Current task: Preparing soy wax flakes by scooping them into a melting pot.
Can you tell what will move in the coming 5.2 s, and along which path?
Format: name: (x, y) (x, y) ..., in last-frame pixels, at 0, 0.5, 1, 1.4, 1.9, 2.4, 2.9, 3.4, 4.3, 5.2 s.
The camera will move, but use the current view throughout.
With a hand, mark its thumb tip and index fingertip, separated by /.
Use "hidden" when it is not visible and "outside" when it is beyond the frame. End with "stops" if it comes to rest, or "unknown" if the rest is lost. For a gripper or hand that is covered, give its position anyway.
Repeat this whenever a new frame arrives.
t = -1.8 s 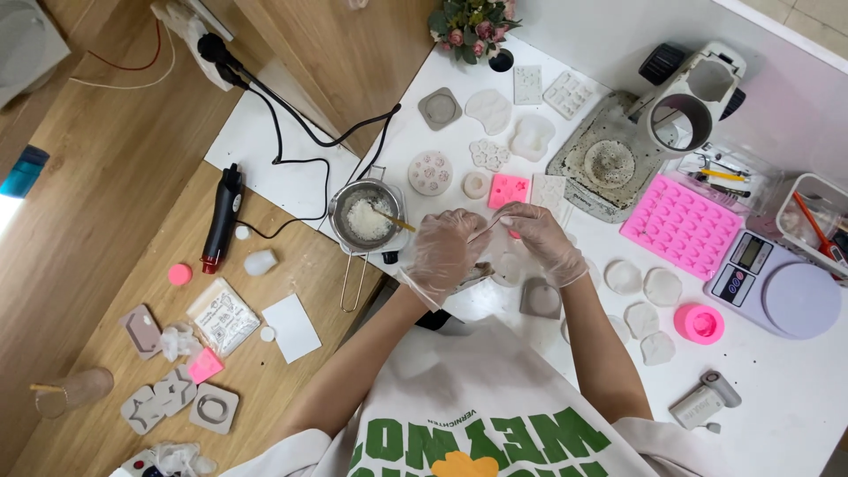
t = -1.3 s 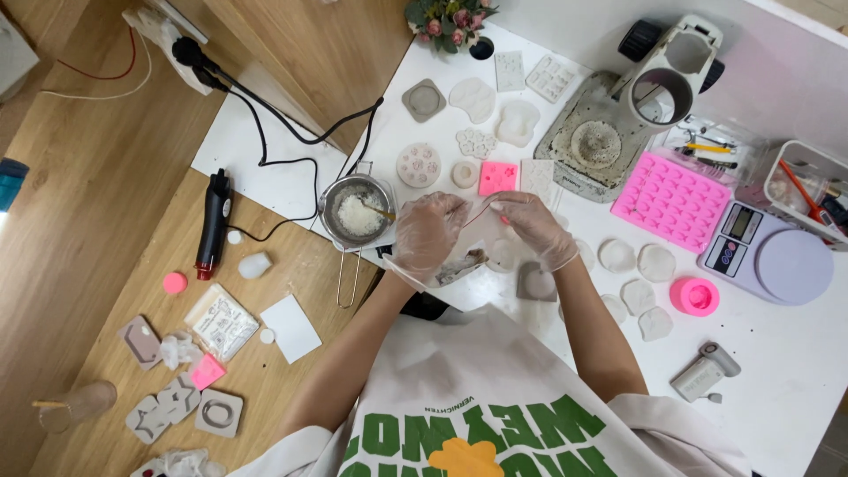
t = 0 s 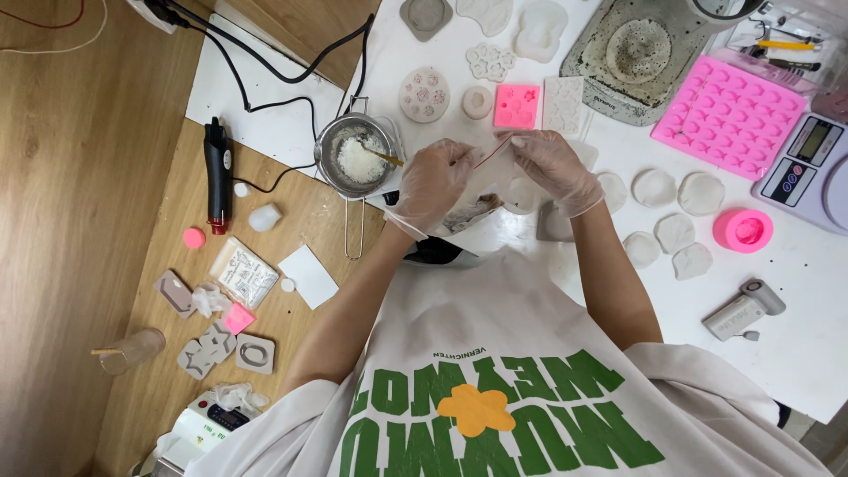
clear zip bag of soy wax flakes: (485, 184) (484, 183) (489, 182) (490, 181) (489, 181) (483, 181) (482, 189) (470, 189) (468, 193) (478, 185)
left hand: (471, 153)/(473, 155) (480, 168)/(479, 165) (489, 160)/(484, 161) (485, 159)/(484, 158) (475, 165)/(475, 162) (470, 168)/(468, 168) (475, 165)/(466, 170) (447, 183)/(442, 179) (455, 181)/(450, 185) (456, 181)/(448, 185)
right hand: (516, 146)/(516, 143) (508, 157)/(508, 148) (502, 149)/(501, 141) (499, 142)/(500, 136) (490, 162)/(495, 153) (492, 151)/(498, 147) (488, 170)/(485, 147) (498, 164)/(497, 150) (480, 174)/(484, 161) (524, 149)/(522, 136)

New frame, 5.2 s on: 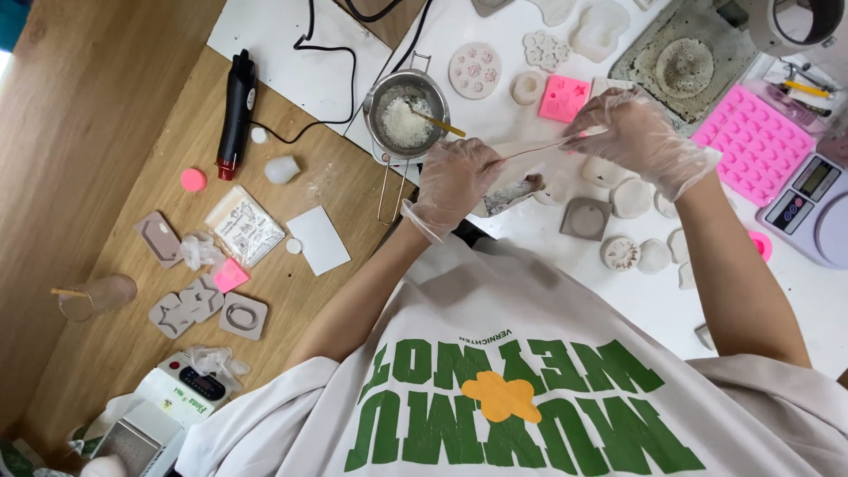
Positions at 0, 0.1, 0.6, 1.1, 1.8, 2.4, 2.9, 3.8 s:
clear zip bag of soy wax flakes: (521, 174) (520, 175) (518, 181) (526, 180) (523, 175) (518, 179) (519, 178) (496, 185)
left hand: (504, 164)/(494, 167) (500, 164)/(495, 163) (503, 164)/(502, 160) (538, 152)/(530, 152) (515, 163)/(507, 158) (517, 164)/(516, 159) (515, 161)/(512, 157) (460, 190)/(456, 189)
right hand: (571, 147)/(571, 134) (571, 152)/(568, 138) (550, 154)/(550, 145) (538, 154)/(543, 147) (540, 144)/(548, 139) (548, 160)/(546, 142) (544, 159)/(540, 140) (502, 177)/(503, 157)

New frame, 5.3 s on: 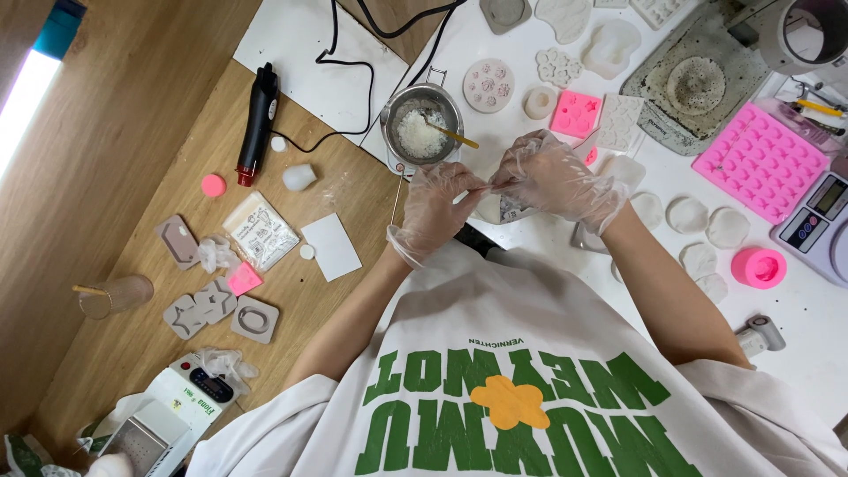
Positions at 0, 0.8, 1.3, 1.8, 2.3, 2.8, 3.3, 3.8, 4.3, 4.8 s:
clear zip bag of soy wax flakes: (497, 203) (500, 196) (509, 196) (509, 201) (527, 198) (542, 198) (524, 185) (516, 177) stops
left hand: (481, 192)/(483, 190) (492, 192)/(489, 191) (491, 192)/(488, 186) (491, 192)/(484, 187) (494, 183)/(498, 176) (516, 185)/(520, 176) (515, 182)/(520, 174) (510, 172)/(509, 166) stops
right hand: (501, 195)/(494, 185) (502, 198)/(505, 183) (527, 185)/(527, 176) (515, 189)/(528, 170) (566, 175)/(568, 164) (575, 202)/(579, 200) (546, 187)/(548, 174) (530, 172)/(535, 160) (541, 181)/(539, 167) (536, 176)/(535, 164)

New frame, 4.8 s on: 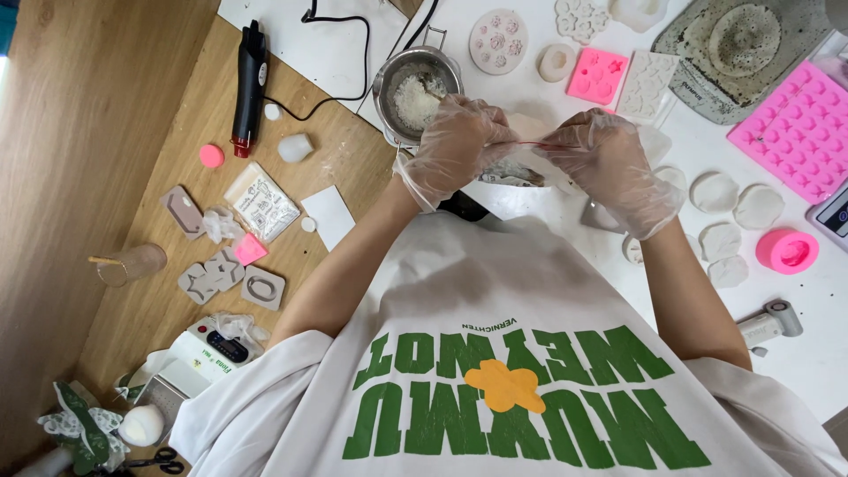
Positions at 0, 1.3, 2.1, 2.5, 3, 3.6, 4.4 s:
clear zip bag of soy wax flakes: (519, 156) (510, 153) (507, 152) (499, 146) (499, 150) (513, 148) (532, 151)
left hand: (513, 154)/(513, 146) (505, 143)/(499, 142) (494, 131)/(485, 132) (472, 130)/(482, 102) (484, 126)/(473, 128) (484, 126)/(475, 123) (481, 129)/(525, 116)
right hand: (545, 156)/(544, 141) (521, 143)/(529, 139) (517, 141)/(521, 133) (524, 147)/(528, 131) (512, 139)/(517, 123) (522, 125)/(548, 122) (558, 134)/(580, 133)

